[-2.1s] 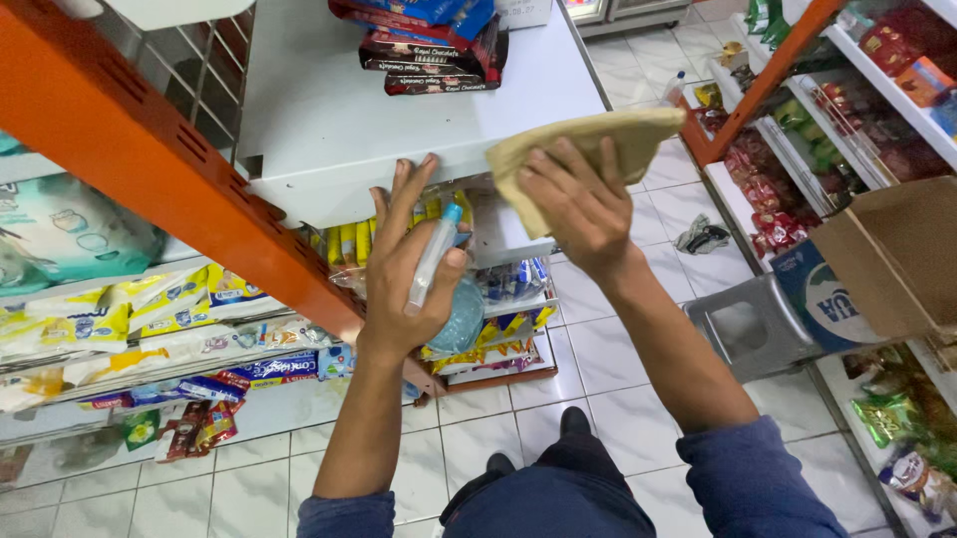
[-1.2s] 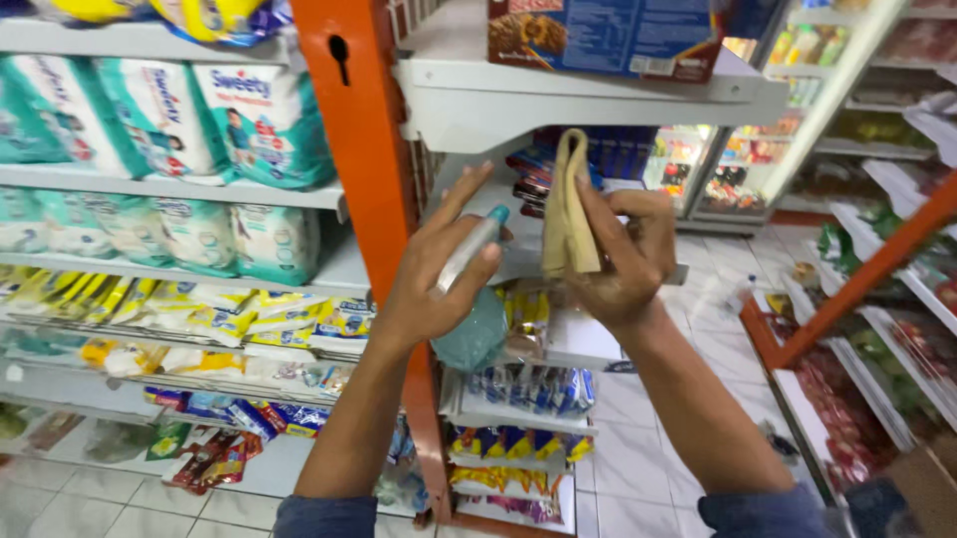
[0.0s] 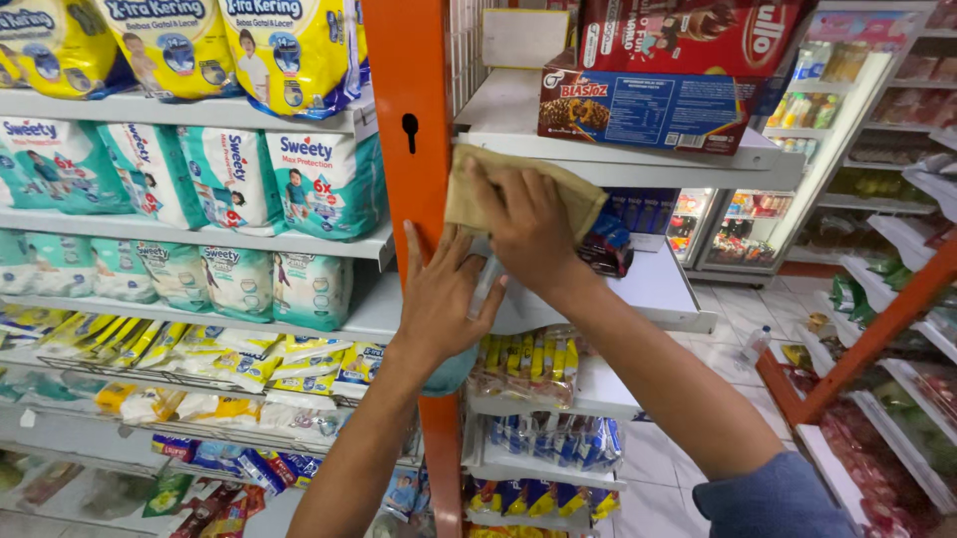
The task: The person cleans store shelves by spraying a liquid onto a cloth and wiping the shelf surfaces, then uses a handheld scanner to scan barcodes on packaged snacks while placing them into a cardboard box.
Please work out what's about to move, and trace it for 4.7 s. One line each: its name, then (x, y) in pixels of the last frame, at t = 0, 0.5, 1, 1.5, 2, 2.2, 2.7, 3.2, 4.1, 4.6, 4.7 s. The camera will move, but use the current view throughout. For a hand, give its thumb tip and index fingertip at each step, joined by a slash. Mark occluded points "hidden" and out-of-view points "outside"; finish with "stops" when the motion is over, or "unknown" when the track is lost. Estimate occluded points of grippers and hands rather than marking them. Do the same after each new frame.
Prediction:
blue spray bottle: (453, 363) (523, 353) (586, 341) (654, 355) (623, 427) (615, 450) (550, 467) (523, 454) (547, 481) (499, 489) (493, 495)
tan cleaning cloth: (526, 194) (675, 211) (662, 203) (772, 208) (716, 331) (696, 349) (646, 426) (591, 436) (609, 431) (539, 432) (531, 430)
left hand: (502, 280)/(483, 263) (576, 286)/(557, 267) (640, 270)/(619, 241) (711, 303)/(691, 281) (658, 395)/(648, 373) (638, 419)/(627, 402) (559, 435)/(554, 422) (541, 431)/(541, 417) (554, 449)/(556, 441) (498, 455)/(500, 446) (493, 458)/(494, 450)
right hand: (496, 202)/(474, 158) (654, 228)/(626, 178) (639, 225)/(637, 171) (757, 235)/(773, 176) (661, 341)/(665, 310) (663, 363)/(647, 338) (630, 427)/(635, 407) (588, 437)/(590, 414) (597, 436)/(612, 416) (535, 446)/(527, 416) (526, 442)/(518, 414)

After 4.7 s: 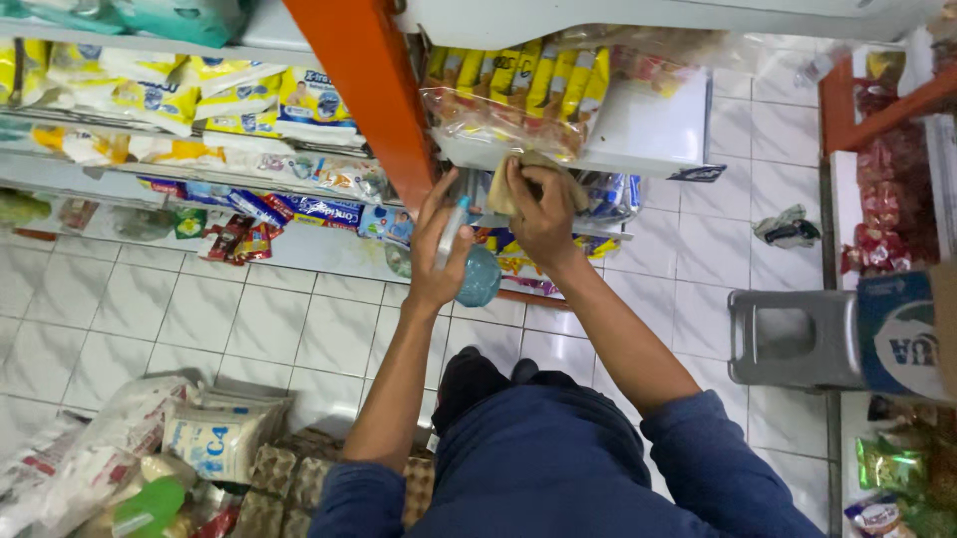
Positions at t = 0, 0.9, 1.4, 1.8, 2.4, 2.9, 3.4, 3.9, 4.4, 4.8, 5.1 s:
blue spray bottle: (471, 265) (454, 268) (446, 260) (427, 251) (174, 132) (146, 110) (190, 109) (197, 132) (214, 135) (231, 161) (251, 164)
tan cleaning cloth: (526, 184) (466, 177) (483, 195) (468, 177) outside outside outside outside (373, 47) (390, 94) (428, 133)
left hand: (470, 226)/(475, 211) (419, 232)/(421, 200) (415, 229)/(429, 217) (404, 214)/(418, 207) (51, 56)/(203, 40) (16, 8)/(199, 4) outside outside/(228, 7) (164, 47)/(238, 53) (251, 69)/(264, 70) (282, 63)/(287, 69)
right hand: (519, 197)/(509, 164) (468, 198)/(442, 171) (474, 210)/(448, 189) (470, 199)/(434, 170) outside outside (310, 11)/outside outside (324, 82)/(290, 36) (408, 127)/(399, 85) (426, 144)/(450, 130)

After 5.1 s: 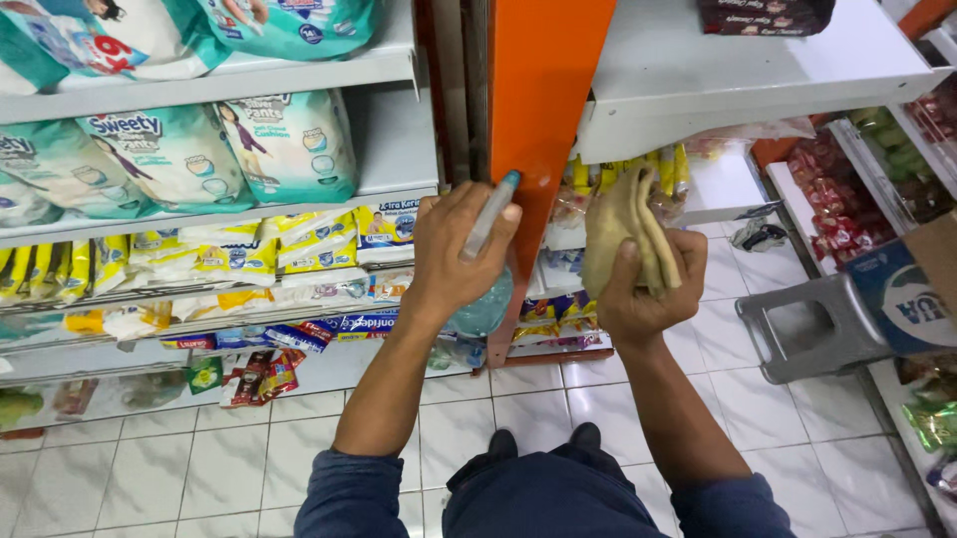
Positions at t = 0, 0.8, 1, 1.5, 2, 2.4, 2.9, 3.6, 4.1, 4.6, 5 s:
blue spray bottle: (484, 291) (471, 312) (477, 310) (489, 328) (495, 321) (482, 343) (485, 324) (484, 352) (489, 353) (511, 348) (499, 347)
tan cleaning cloth: (628, 232) (503, 255) (504, 231) (502, 254) (525, 245) (516, 293) (533, 265) (531, 303) (541, 293) (534, 288) (527, 309)
left hand: (516, 206)/(502, 209) (438, 252)/(452, 243) (444, 261)/(465, 245) (465, 282)/(472, 269) (455, 282)/(449, 260) (470, 293)/(468, 279) (460, 278)/(465, 262) (470, 298)/(470, 289) (464, 307)/(468, 295) (489, 317)/(485, 297) (491, 330)/(488, 308)
right hand: (632, 240)/(646, 225) (495, 275)/(488, 246) (503, 246)/(513, 205) (484, 284)/(484, 253) (500, 263)/(508, 232) (506, 303)/(497, 282) (494, 292)/(493, 262) (505, 341)/(487, 305) (526, 315)/(530, 300) (511, 307)/(494, 294) (507, 319)/(493, 310)

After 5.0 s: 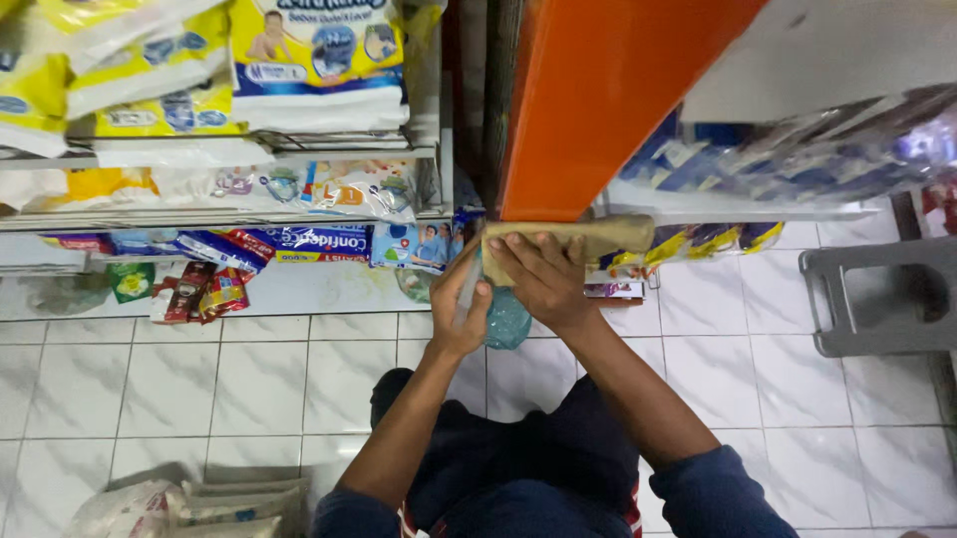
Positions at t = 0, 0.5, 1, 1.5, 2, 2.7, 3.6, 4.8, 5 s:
blue spray bottle: (499, 311) (493, 315) (489, 326) (489, 336) (496, 339) (486, 337) (528, 331) (565, 324) (557, 327)
tan cleaning cloth: (556, 244) (543, 257) (529, 273) (523, 291) (550, 314) (515, 288) (575, 278) (622, 277) (590, 281)
left hand: (489, 280)/(486, 237) (480, 297)/(483, 256) (478, 308)/(478, 277) (489, 312)/(488, 297) (500, 312)/(500, 301) (467, 309)/(475, 299) (533, 337)/(531, 307) (576, 319)/(574, 296) (563, 321)/(562, 297)
right hand: (518, 258)/(494, 240) (510, 272)/(492, 258) (503, 281)/(490, 269) (510, 305)/(501, 291) (552, 315)/(562, 306) (490, 298)/(483, 288) (548, 289)/(543, 278) (613, 288)/(623, 268) (579, 285)/(585, 272)

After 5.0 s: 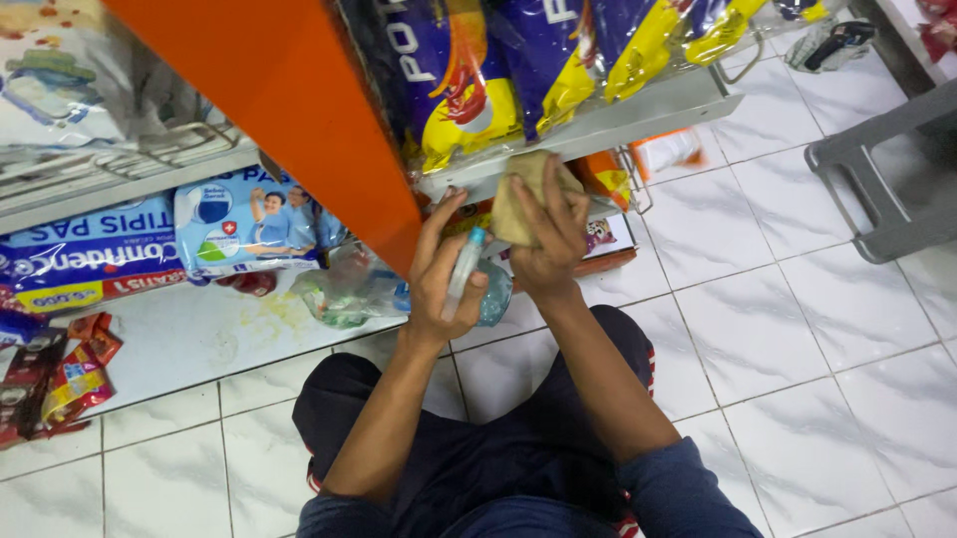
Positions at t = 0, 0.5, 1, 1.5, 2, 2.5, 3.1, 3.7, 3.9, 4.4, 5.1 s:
blue spray bottle: (484, 287) (480, 304) (606, 336) (650, 298) (702, 268) (693, 259) (779, 225) (702, 271) (696, 279) (705, 292) (713, 265)
tan cleaning cloth: (531, 197) (501, 232) (659, 293) (719, 256) (744, 219) (713, 212) (779, 167) (702, 214) (698, 214) (733, 235) (750, 211)
orange and white snack packet: (667, 154) (667, 154) (667, 154) (667, 154) (667, 154) (740, 185) (852, 114) (762, 99) (745, 103) (787, 94) (807, 53)
left hand: (486, 270)/(483, 233) (470, 300)/(480, 263) (631, 294)/(636, 295) (695, 268)/(699, 247) (741, 233)/(732, 229) (713, 226)/(706, 225) (803, 215)/(794, 195) (712, 250)/(699, 230) (715, 254)/(704, 232) (737, 256)/(728, 249) (743, 229)/(736, 229)
right hand: (517, 214)/(514, 179) (482, 262)/(490, 228) (671, 282)/(682, 278) (744, 247)/(739, 238) (712, 244)/(724, 243) (681, 225)/(701, 212) (775, 169)/(776, 148) (690, 175)/(709, 118) (662, 179)/(687, 138) (690, 179)/(712, 142) (764, 139)/(729, 136)

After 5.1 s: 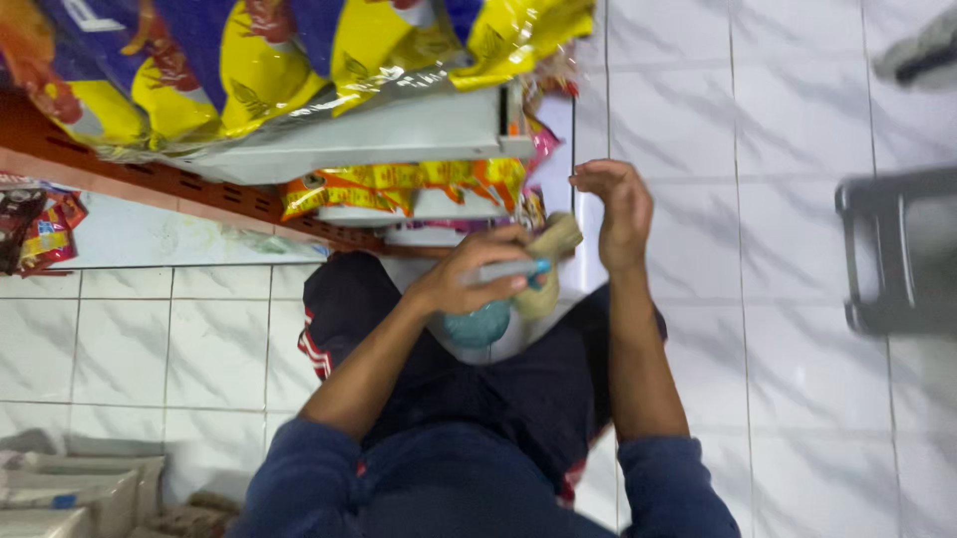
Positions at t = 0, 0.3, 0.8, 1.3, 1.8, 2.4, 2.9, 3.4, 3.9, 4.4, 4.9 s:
blue spray bottle: (481, 309) (617, 309) hidden hidden hidden hidden hidden hidden hidden hidden hidden
tan cleaning cloth: (547, 262) (712, 211) hidden hidden hidden hidden hidden hidden hidden hidden hidden
orange and white snack packet: (543, 104) (554, 82) hidden hidden hidden hidden hidden hidden hidden hidden hidden
left hand: (523, 280)/(533, 275) (672, 264)/(684, 253) unknown
right hand: (617, 178)/(592, 160) (767, 222)/(787, 206) unknown

